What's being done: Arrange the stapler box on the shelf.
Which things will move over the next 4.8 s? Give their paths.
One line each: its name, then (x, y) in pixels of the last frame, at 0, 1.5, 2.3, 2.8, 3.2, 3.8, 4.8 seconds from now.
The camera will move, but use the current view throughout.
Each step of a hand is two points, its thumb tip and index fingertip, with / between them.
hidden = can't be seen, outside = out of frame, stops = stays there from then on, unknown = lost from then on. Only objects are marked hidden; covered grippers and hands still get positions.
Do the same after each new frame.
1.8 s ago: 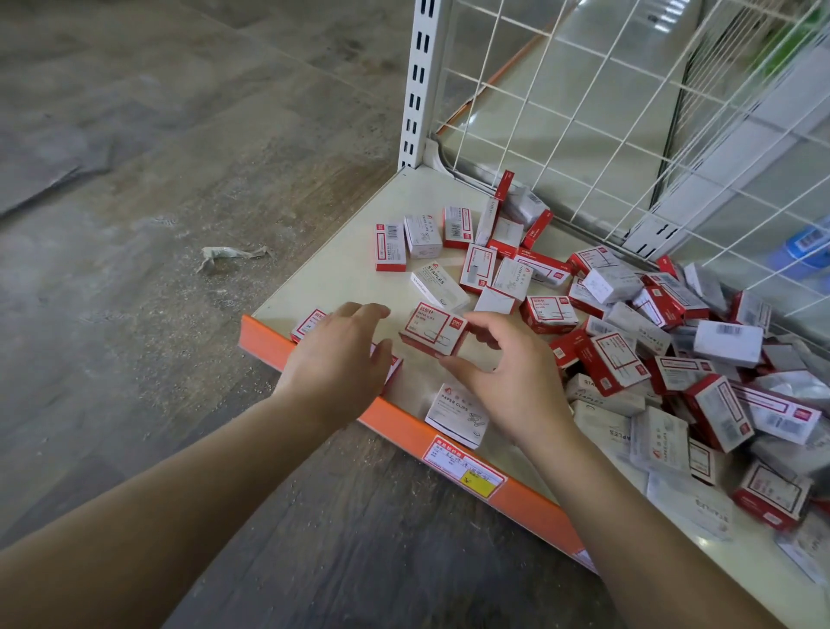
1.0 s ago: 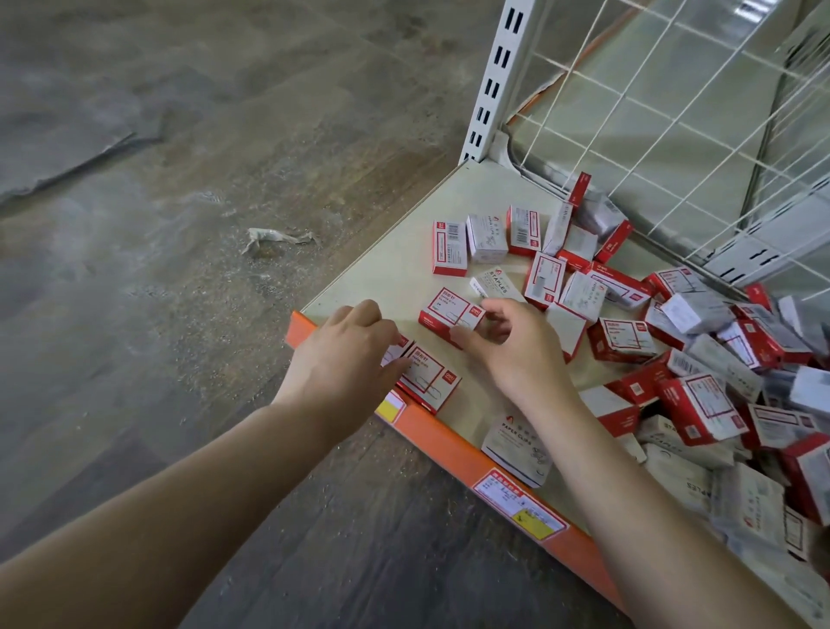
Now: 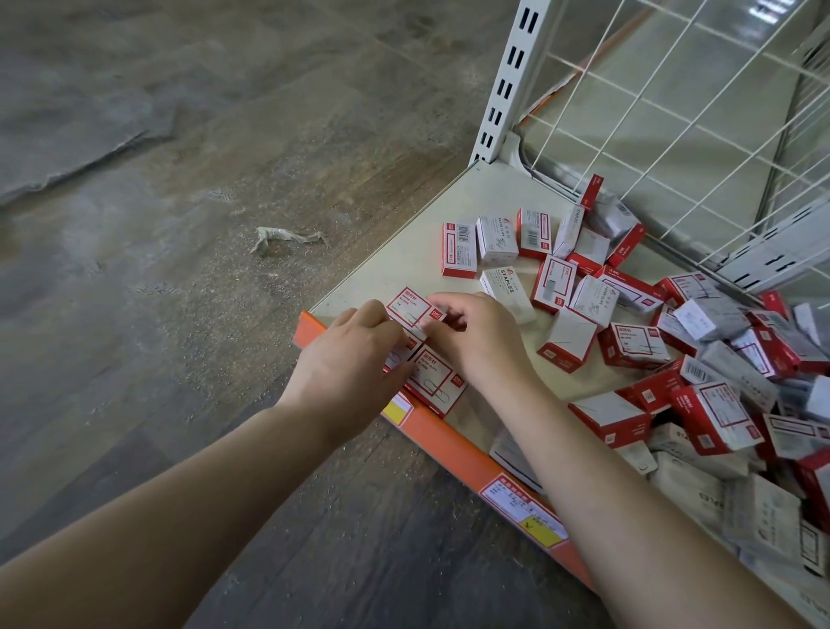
small red and white box: (568, 338) (562, 352) (560, 382) (546, 372) (541, 364) (542, 389) (545, 355)
left hand: (417, 353)/(408, 336) (496, 357)/(515, 335) (517, 405)/(533, 368) (529, 357)/(526, 319) (500, 340)/(509, 357) (523, 367)/(513, 329) (497, 342)/(502, 328)
right hand: (420, 311)/(419, 286) (548, 365)/(577, 318) (555, 383)/(563, 336) (551, 405)/(554, 347) (550, 386)/(543, 352) (560, 371)/(554, 339) (535, 385)/(554, 331)

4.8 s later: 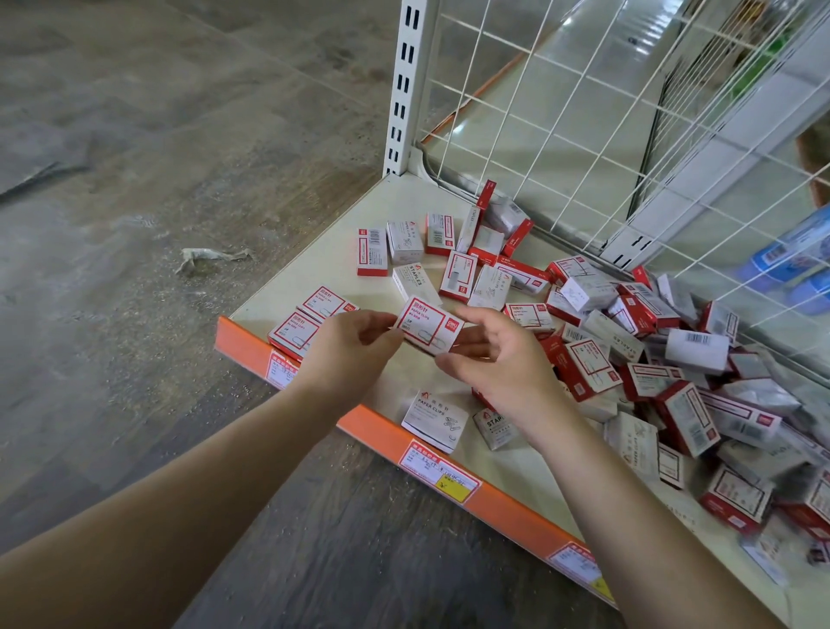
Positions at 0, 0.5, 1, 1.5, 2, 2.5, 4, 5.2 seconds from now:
small red and white box: (429, 326) (427, 329) (419, 330) (413, 334) (378, 337) (377, 337) (364, 326) (364, 326)
white paper clips box: (490, 288) (490, 288) (490, 288) (490, 288) (490, 288) (490, 288) (476, 294) (478, 367)
left hand: (395, 323)/(402, 311) (392, 318)/(399, 305) (345, 317)/(351, 297) (344, 335)/(349, 301) (344, 338)/(345, 301) (348, 333)/(364, 312) (414, 324)/(426, 307) (449, 359)/(448, 333)
right hand: (430, 355)/(439, 307) (420, 358)/(435, 323) (407, 339)/(419, 317) (413, 323)/(411, 306) (376, 327)/(374, 297) (380, 326)/(380, 295) (471, 310)/(480, 299) (487, 394)/(490, 339)

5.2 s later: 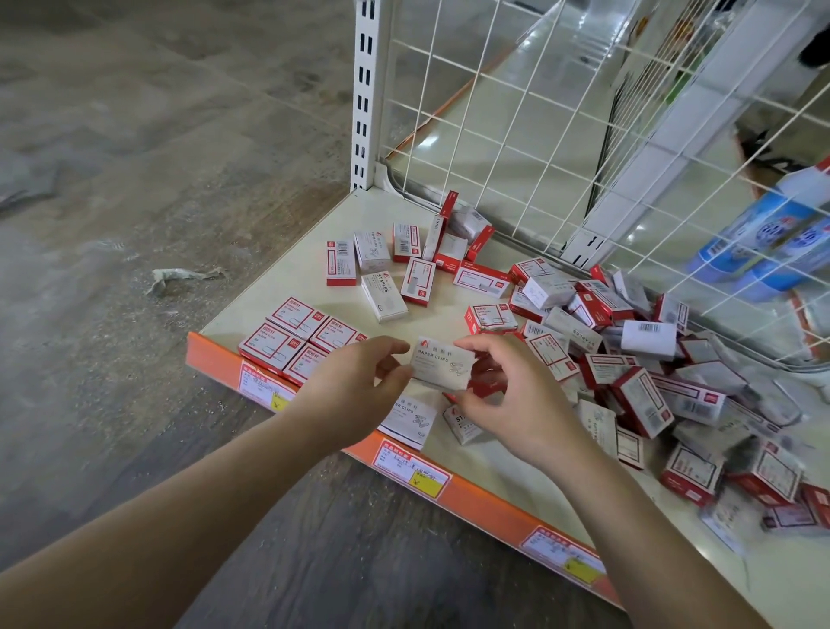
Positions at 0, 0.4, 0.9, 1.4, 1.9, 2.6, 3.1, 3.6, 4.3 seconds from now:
white paper clips box: (441, 364) (482, 439) (470, 457) (459, 439) (455, 447) stops
small red and white box: (488, 377) (488, 377) (488, 377) (488, 377) (488, 377) (488, 377) (458, 358) (445, 352) (439, 389)
left hand: (412, 358)/(413, 334) (423, 412)/(433, 387) (430, 418)/(441, 404) (428, 426)/(448, 406) (431, 433)/(461, 407) (435, 394)/(447, 374) (395, 367)/(404, 354) (400, 357)/(398, 327) (414, 361)/(417, 348)
right hand: (450, 389)/(451, 337) (488, 454)/(497, 412) (481, 465)/(480, 429) (468, 447)/(469, 400) (462, 460)/(464, 412) (484, 402)/(475, 369) (476, 356)/(474, 328) (460, 338)/(457, 324) (447, 360)/(440, 344)

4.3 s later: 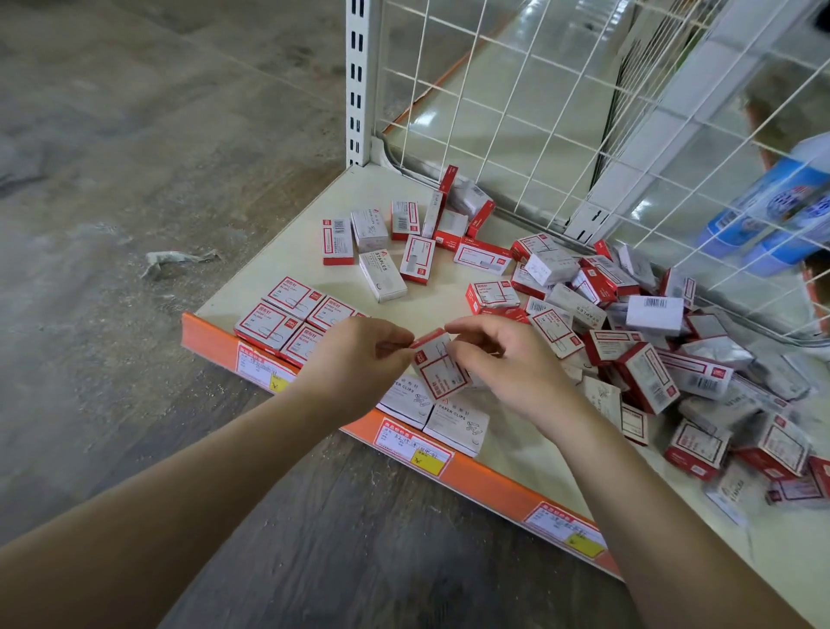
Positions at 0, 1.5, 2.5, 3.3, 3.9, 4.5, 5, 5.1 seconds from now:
small red and white box: (440, 366) (426, 331) (360, 270) (316, 272) stops
small red and white box: (493, 297) (493, 297) (493, 297) (493, 297) (493, 297) (485, 296) (478, 295) (469, 296)
left hand: (414, 338)/(417, 326) (393, 326)/(399, 300) (319, 303)/(333, 288) (312, 312)/(327, 310) (311, 310)/(322, 314) (370, 317)/(385, 304) (410, 332)/(423, 319) (403, 330)/(417, 317)
right hand: (448, 337)/(440, 321) (428, 365)/(444, 318) (370, 287)/(385, 259) (336, 279)/(336, 258) (331, 278)/(331, 257) (438, 288)/(428, 265) (473, 305)/(487, 300) (465, 307)/(478, 301)

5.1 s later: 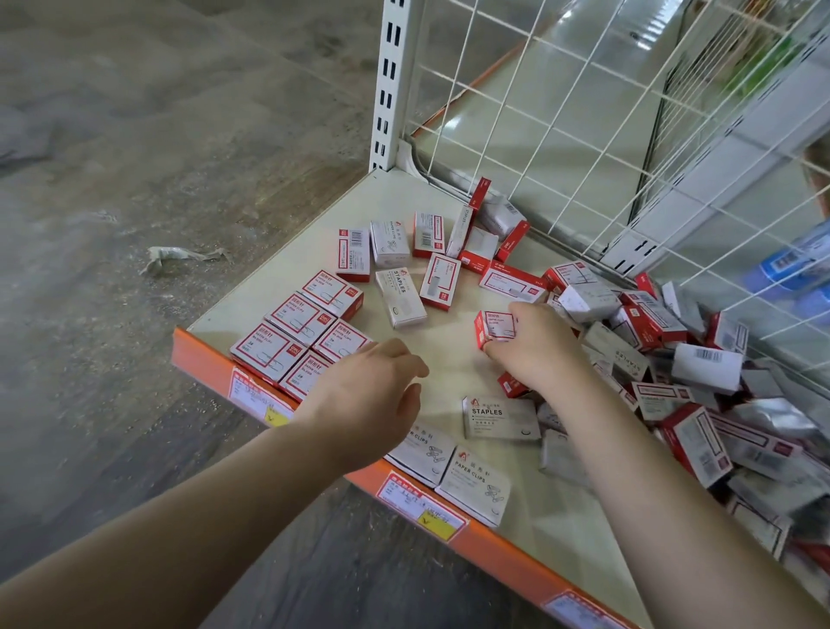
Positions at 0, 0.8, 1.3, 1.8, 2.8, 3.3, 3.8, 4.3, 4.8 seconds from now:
small red and white box: (497, 329) (445, 332) (425, 350) (432, 343) (383, 318) (402, 306) (378, 315) stops
left hand: (421, 369)/(438, 352) (422, 334)/(415, 311) (403, 338)/(415, 328) (380, 334)/(378, 308) (329, 327)/(354, 310) (328, 326)/(346, 308) (329, 327)/(343, 308) (348, 324)/(369, 282) (360, 320)/(369, 292)
right hand: (490, 340)/(506, 336) (445, 356)/(449, 304) (428, 386)/(441, 331) (432, 375)/(449, 329) (390, 321)/(396, 304) (403, 312)/(420, 289) (390, 322)/(398, 296) (384, 331)/(379, 307) (387, 321)/(387, 299)

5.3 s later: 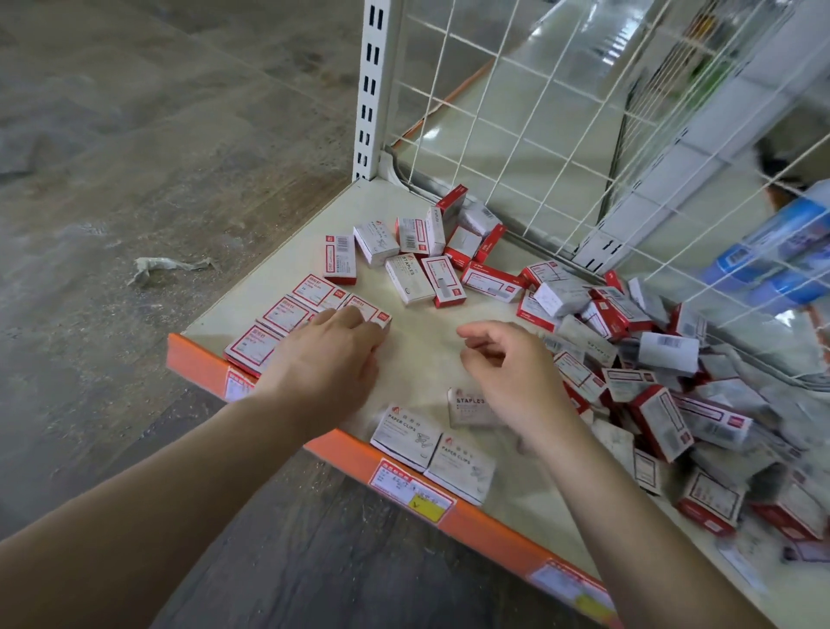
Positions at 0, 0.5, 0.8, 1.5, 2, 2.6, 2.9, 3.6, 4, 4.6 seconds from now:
small red and white box: (578, 377) (578, 377) (569, 376) (526, 385) (500, 392) (483, 370) (460, 340) (381, 285) (364, 283) (341, 272)
left hand: (382, 337)/(390, 318) (473, 400)/(480, 399) (475, 411)/(486, 415) (489, 383)/(482, 358) (469, 389)/(473, 353) (445, 353)/(438, 313) (373, 324)/(374, 287) (356, 315)/(363, 297) (353, 306)/(365, 295) (352, 307)/(368, 294)
right hand: (463, 347)/(452, 320) (576, 396)/(574, 364) (566, 393)/(584, 358) (523, 409)/(547, 364) (498, 423)/(517, 372) (477, 402)/(502, 356) (461, 367)/(478, 323) (386, 291)/(395, 264) (382, 284)/(376, 265) (354, 278)/(351, 256)

